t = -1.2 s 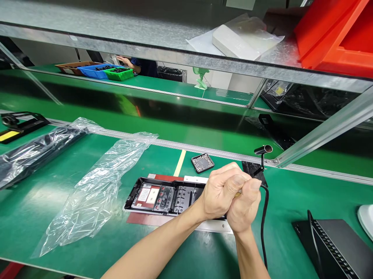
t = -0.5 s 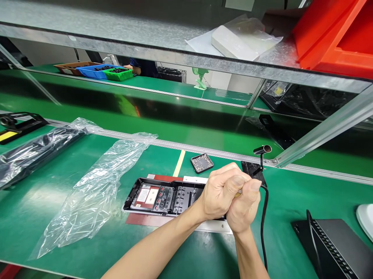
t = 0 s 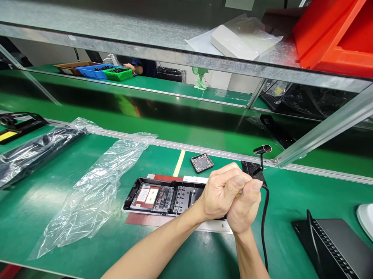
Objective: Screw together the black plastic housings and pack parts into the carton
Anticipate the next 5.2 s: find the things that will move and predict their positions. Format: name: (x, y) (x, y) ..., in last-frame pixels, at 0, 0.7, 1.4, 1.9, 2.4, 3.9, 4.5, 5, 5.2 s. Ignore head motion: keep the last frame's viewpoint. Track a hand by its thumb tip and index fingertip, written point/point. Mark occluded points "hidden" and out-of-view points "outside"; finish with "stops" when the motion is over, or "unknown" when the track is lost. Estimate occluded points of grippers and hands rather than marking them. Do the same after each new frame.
yellow-handled soldering iron: (239, 195) (238, 194) (237, 196) (239, 196) (239, 195) (235, 198) (228, 195) (225, 196) (225, 195)
left hand: (245, 177)/(258, 191) (244, 178)/(257, 189) (243, 179)/(257, 190) (244, 180)/(255, 192) (244, 181)/(256, 193) (241, 183)/(258, 186) (201, 216)/(197, 175) (197, 232)/(191, 177) (197, 232)/(190, 177)
right hand: (255, 179)/(236, 198) (253, 179)/(235, 199) (252, 181)/(235, 200) (253, 181)/(237, 199) (253, 181)/(238, 199) (251, 180)/(235, 198) (268, 185)/(233, 198) (270, 190)/(231, 198) (272, 189)/(230, 198)

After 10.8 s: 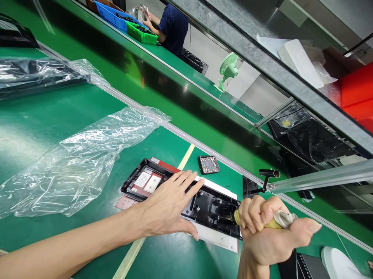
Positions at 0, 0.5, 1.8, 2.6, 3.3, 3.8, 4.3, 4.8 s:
yellow-handled soldering iron: (259, 219) (258, 219) (297, 229) (262, 204) (256, 199) (260, 196) (265, 200) (264, 199)
right hand: (338, 234)/(265, 225) (334, 232)/(264, 222) (347, 234)/(319, 249) (288, 187)/(275, 208) (275, 178)/(266, 200) (270, 173)/(262, 195) (270, 175)/(261, 197) (267, 176)/(262, 198)

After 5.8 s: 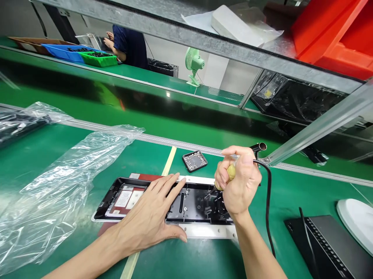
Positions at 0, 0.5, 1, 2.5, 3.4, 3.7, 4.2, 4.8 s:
right hand: (244, 153)/(225, 156) (238, 153)/(227, 172) (237, 153)/(226, 175) (239, 150)/(232, 174) stops

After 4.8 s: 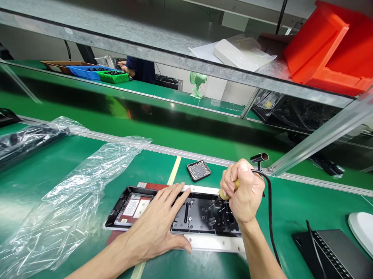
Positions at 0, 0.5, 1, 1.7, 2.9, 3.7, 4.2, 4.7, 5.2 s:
yellow-handled soldering iron: (234, 185) (234, 185) (234, 185) (234, 185) (238, 190) (245, 193) (242, 191) (240, 187) (240, 186)
right hand: (242, 161)/(236, 183) (242, 162)/(236, 183) (242, 161)/(236, 183) (243, 161)/(237, 183) (240, 164)/(235, 187) (272, 175)/(230, 179) (265, 172)/(231, 183) (262, 169)/(232, 183) (259, 168)/(230, 180)

